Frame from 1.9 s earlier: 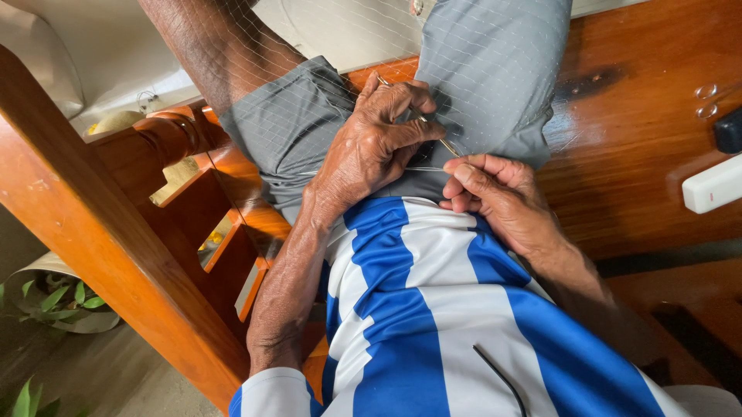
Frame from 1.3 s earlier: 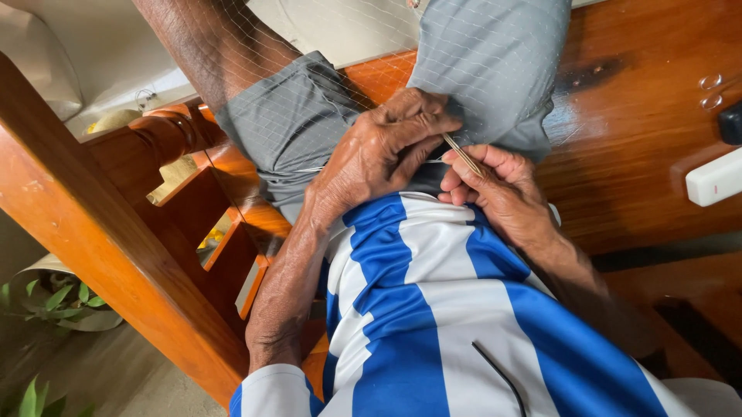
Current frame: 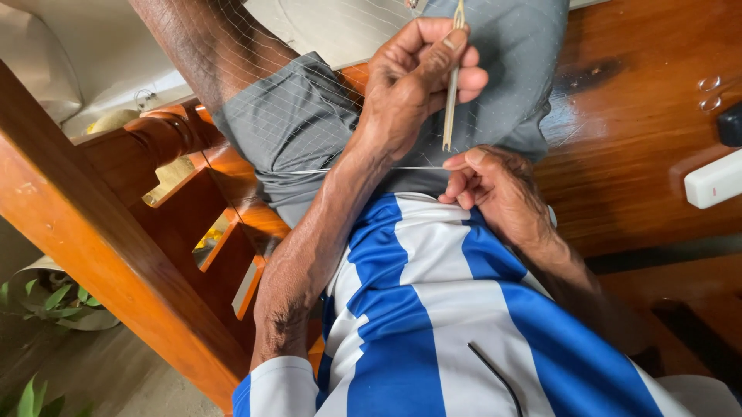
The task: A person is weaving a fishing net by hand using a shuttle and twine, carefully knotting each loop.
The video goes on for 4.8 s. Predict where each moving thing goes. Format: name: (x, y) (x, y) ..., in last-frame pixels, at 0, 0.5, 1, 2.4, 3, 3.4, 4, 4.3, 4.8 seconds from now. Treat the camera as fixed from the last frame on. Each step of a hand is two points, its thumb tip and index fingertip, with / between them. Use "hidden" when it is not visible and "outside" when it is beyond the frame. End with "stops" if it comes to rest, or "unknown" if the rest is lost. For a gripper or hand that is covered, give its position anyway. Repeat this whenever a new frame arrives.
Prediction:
wooden netting shuttle: (453, 76) (426, 80) (393, 87) (365, 104) (396, 188) (388, 193) (363, 174) (353, 148) (359, 122)
fine white fishing net: (348, 72) (339, 73) (420, 90) (400, 92) (358, 75) (361, 73) (356, 77) (354, 77) (355, 69)
left hand: (459, 39)/(462, 41) (413, 43)/(418, 39) (393, 45)/(401, 42) (372, 69)/(378, 69) (392, 186)/(404, 180) (387, 185)/(402, 181) (359, 150)/(372, 144) (346, 124)/(359, 117) (360, 106)/(367, 106)
right hand: (472, 155)/(448, 166) (478, 155)/(447, 165) (476, 160)/(450, 168) (454, 175)/(445, 171) (453, 151)/(446, 139) (469, 139)/(449, 140) (475, 137)/(456, 140) (476, 134)/(457, 149) (474, 137)/(462, 143)

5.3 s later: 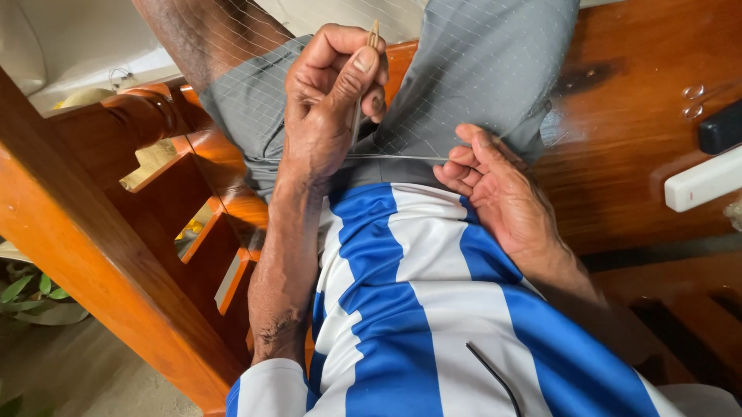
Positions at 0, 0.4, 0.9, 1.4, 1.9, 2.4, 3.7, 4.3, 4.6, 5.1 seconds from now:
wooden netting shuttle: (363, 90) (370, 92) (369, 97) (403, 60) (413, 70) hidden hidden hidden (492, 209) (446, 188)
fine white fishing net: (394, 72) (401, 77) (394, 74) (420, 84) (422, 75) (364, 62) (354, 49) (358, 40) stops
left hand: (368, 55)/(378, 52) (376, 63)/(385, 60) (379, 67)/(383, 68) (420, 38)/(416, 51) (427, 55)/(429, 57) (410, 148)/(414, 145) (511, 139)/(543, 94) (427, 237)/(434, 225) (485, 223)/(509, 190) (462, 233)/(466, 209)
right hand: (479, 141)/(462, 131) (475, 149)/(469, 146) (466, 157)/(456, 139) (462, 163)/(462, 144) (460, 155)/(457, 141) (455, 150)/(452, 142) (476, 176)/(476, 173) (478, 154)/(482, 138) (495, 159)/(506, 145) (452, 175)/(450, 176)

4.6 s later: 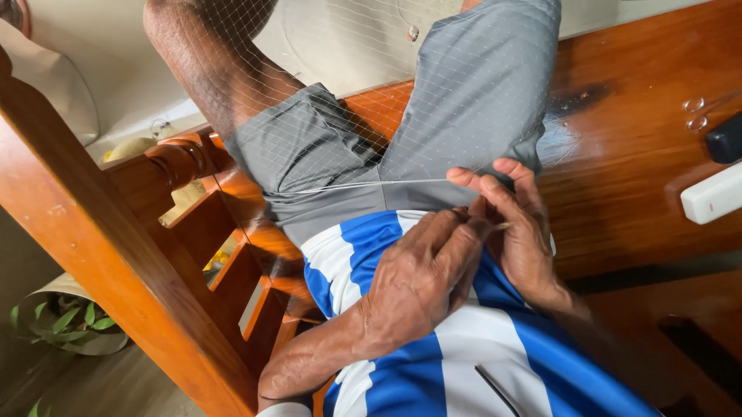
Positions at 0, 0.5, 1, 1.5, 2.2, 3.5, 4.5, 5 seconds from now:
wooden netting shuttle: (478, 229) (435, 212) (396, 196) (424, 184) (448, 174) (413, 221) (444, 276) (404, 276)
left hand: (472, 243)/(491, 212) (455, 253)/(458, 231) (378, 212)/(390, 202) (423, 200)/(415, 198) (440, 185)/(448, 178) (434, 213)/(424, 190) (459, 238)/(475, 229) (451, 232)/(462, 227)
right hand: (485, 184)/(497, 170) (448, 199)/(447, 200) (452, 188)/(451, 192) (464, 165)/(462, 172) (457, 158)/(454, 163) (459, 176)/(453, 171) stops

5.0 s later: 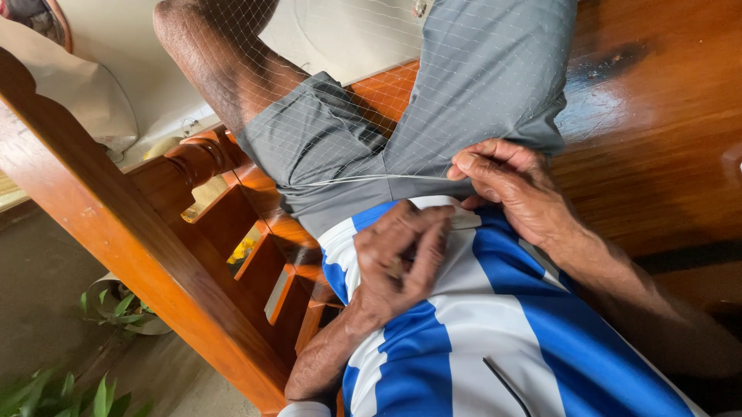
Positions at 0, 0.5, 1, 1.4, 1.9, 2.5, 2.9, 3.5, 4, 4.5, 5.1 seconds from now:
wooden netting shuttle: (397, 266) (419, 281) (337, 210) (349, 185) (363, 155) (379, 122) (392, 129) (428, 184) (383, 187) (470, 269) (492, 273)
fine white fishing net: (362, 81) (361, 82) (361, 84) (361, 87) (354, 89) (336, 78) (329, 81) (349, 85) (354, 91) (342, 96) (342, 98)
left hand: (444, 221)/(455, 215) (461, 239)/(469, 237) (391, 195)/(402, 188) (406, 212)/(415, 210) (406, 210)/(410, 153) (384, 134)/(398, 126) (377, 143)/(409, 135) (430, 184)/(442, 169) (380, 202)/(382, 180) (453, 270)/(462, 242) (473, 264)/(484, 255)
right hand: (461, 160)/(457, 159) (459, 159)/(455, 159) (463, 161)/(459, 160) (464, 162)/(460, 162) (442, 172)/(447, 168) (438, 167)/(445, 160) (442, 169)/(444, 160) (449, 167)/(444, 146) (469, 149)/(456, 141) (464, 154)/(454, 148) (440, 157)/(440, 158)

